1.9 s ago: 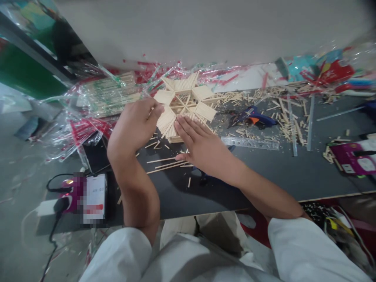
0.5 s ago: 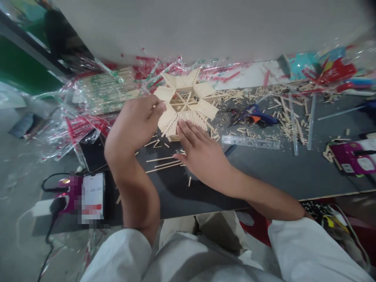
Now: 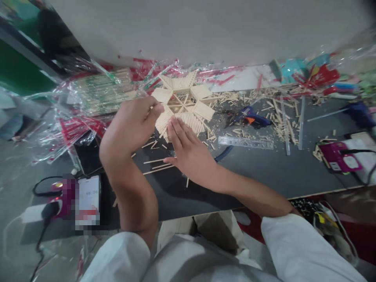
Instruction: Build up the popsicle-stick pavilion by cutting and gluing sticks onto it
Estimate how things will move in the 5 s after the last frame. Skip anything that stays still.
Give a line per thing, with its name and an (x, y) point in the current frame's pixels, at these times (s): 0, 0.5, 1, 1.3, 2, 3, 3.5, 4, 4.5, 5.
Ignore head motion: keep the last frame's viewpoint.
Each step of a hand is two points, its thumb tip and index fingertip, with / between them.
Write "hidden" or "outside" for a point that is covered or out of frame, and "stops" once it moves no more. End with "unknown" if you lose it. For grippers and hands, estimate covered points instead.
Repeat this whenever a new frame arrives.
left hand: (161, 106)/(156, 121) (162, 107)/(164, 116) (164, 106)/(161, 120) (163, 107)/(158, 120) (161, 106)/(159, 119) (156, 106)/(158, 114) unknown
right hand: (165, 159)/(166, 126) (165, 149)/(165, 117) (177, 169)/(176, 141) (191, 130)/(187, 102) (185, 118)/(184, 114) (298, 169)/(291, 176) unknown

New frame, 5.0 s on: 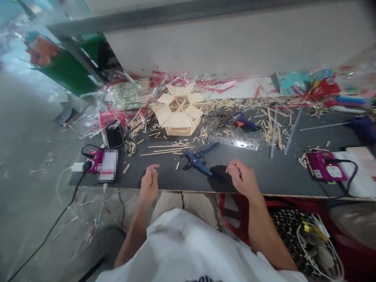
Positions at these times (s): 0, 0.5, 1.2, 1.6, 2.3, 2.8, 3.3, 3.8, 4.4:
short wooden stick: hidden hidden (169, 163) (190, 140) (192, 127) stops
left hand: (157, 169)/(159, 167) (160, 169)/(164, 169) (171, 162)/(174, 169) (193, 135)/(194, 145) (195, 124)/(199, 135) (195, 123)/(198, 136) (194, 121)/(199, 135) (193, 127)/(193, 131) (193, 127)/(193, 132)
right hand: (229, 165)/(228, 171) (231, 169)/(226, 171) (238, 163)/(233, 165) (207, 120)/(203, 121) (193, 120)/(192, 121) (200, 113)/(197, 118) (194, 121)/(193, 121) stops

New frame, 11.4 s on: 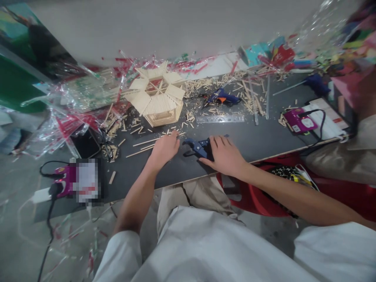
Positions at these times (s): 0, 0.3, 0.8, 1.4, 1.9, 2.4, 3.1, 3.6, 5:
short wooden stick: (179, 136) hidden hidden hidden (186, 135) (180, 127) (177, 105) (176, 106) hidden
left hand: (177, 141)/(177, 135) (181, 141)/(179, 134) (181, 141)/(179, 135) (182, 132)/(182, 135) (191, 133)/(185, 140) (183, 126)/(180, 134) (179, 118)/(179, 130) (180, 121)/(180, 130) (187, 127)/(182, 136)
right hand: (200, 157)/(209, 139) (202, 113)/(203, 112) (196, 108)/(199, 102) (194, 121)/(194, 119) (191, 134)/(192, 134) (182, 131)/(181, 131) (179, 108)/(180, 111) (180, 108)/(180, 115) (198, 118)/(201, 115)

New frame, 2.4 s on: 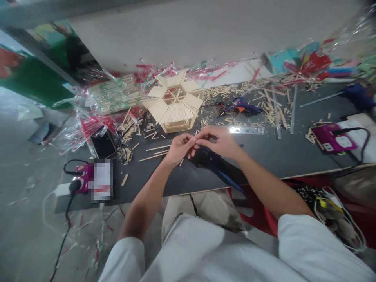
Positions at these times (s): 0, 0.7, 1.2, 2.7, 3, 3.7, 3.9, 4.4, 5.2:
blue hot glue gun with orange trigger: (240, 105) (240, 105) (240, 105) (240, 105) (239, 105) (227, 85) (221, 76) (216, 79) (214, 81)
short wooden stick: (196, 136) (194, 115) (192, 115) hidden hidden hidden hidden hidden hidden
left hand: (199, 137)/(194, 143) (196, 128)/(194, 139) (197, 132)/(194, 139) (203, 137)/(196, 145) (198, 134)/(193, 144) (202, 154)/(197, 155) (203, 152)/(199, 155) (206, 150)/(202, 154) (206, 150)/(203, 155)
right hand: (197, 141)/(196, 141) (196, 118)/(196, 120) (197, 118)/(196, 124) (213, 127)/(217, 124) (235, 113)/(241, 111) unknown

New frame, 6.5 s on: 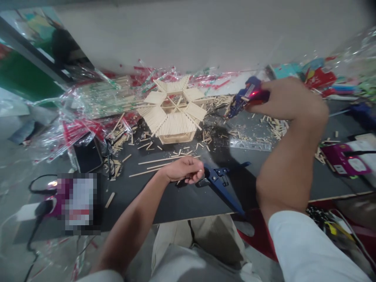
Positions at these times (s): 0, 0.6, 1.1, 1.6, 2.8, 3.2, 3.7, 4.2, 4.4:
blue hot glue gun with orange trigger: (249, 93) (239, 116) (239, 116) (239, 116) (239, 116) (239, 116) (239, 116) hidden hidden
left hand: (207, 163)/(197, 177) (186, 158)/(184, 164) (173, 157)/(173, 163) (168, 158)/(176, 163) (177, 142)/(196, 162) (175, 137)/(198, 163) (180, 142)/(200, 163) (185, 147)/(202, 164) (185, 147)/(203, 164)
right hand: (246, 108)/(252, 104) (217, 124)/(215, 124) (170, 160)/(169, 163) (172, 160)/(173, 162) unknown

